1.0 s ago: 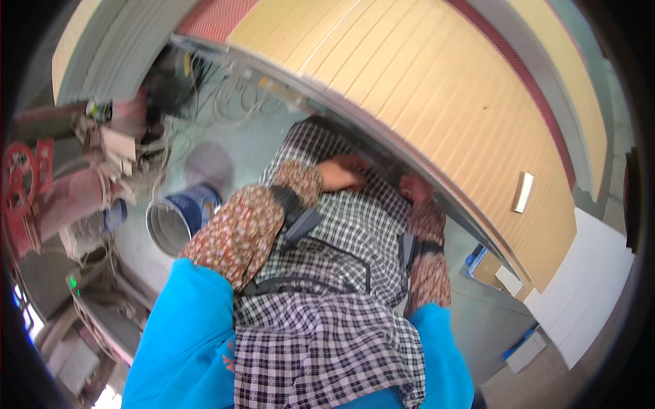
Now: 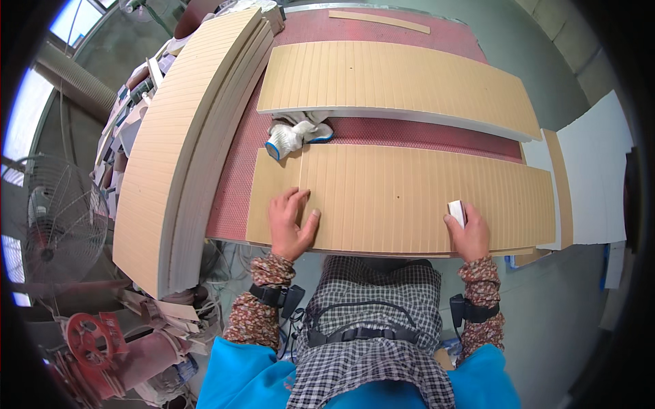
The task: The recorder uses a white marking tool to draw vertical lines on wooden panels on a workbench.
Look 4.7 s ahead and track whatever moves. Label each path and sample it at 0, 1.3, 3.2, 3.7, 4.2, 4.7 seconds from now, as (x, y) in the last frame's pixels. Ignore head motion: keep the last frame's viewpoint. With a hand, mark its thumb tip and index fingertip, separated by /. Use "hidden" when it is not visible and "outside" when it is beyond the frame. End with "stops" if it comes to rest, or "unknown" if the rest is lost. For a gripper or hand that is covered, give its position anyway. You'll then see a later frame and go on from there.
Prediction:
small white marking tool: (456, 213) (422, 242) (415, 267) (406, 244) (403, 242) (388, 137)
left hand: (316, 215)/(308, 194) (337, 159)/(334, 136) unknown
right hand: (449, 217)/(460, 211) (414, 230)/(424, 236) (406, 256)/(413, 261) (395, 233)/(403, 240) (392, 228)/(400, 235) (376, 126)/(383, 130)

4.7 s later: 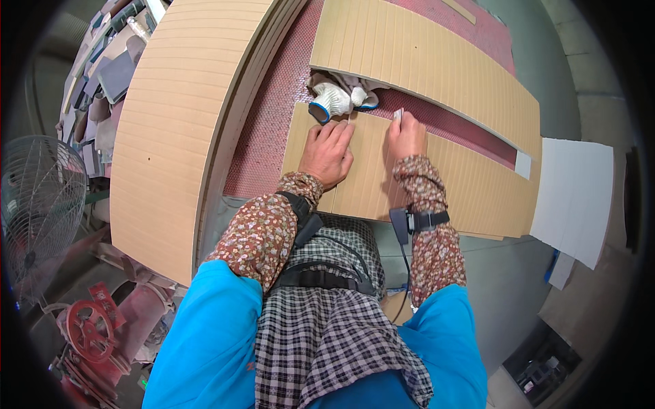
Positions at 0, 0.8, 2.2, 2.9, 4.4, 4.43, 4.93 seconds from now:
small white marking tool: (398, 117) (370, 241) (406, 210) (421, 133) (397, 228) (397, 224) (414, 121)
grooved wooden panel: (446, 182) (440, 182) (467, 188) stops
left hand: (346, 150)/(351, 125) (344, 162)/(343, 131) (378, 204)/(383, 161) (377, 201)/(383, 161) stops
right hand: (396, 119)/(400, 123) (367, 247)/(373, 250) (404, 213)/(408, 218) (419, 135)/(422, 136) (396, 231)/(399, 235) (396, 226)/(400, 231) (412, 125)/(416, 129)

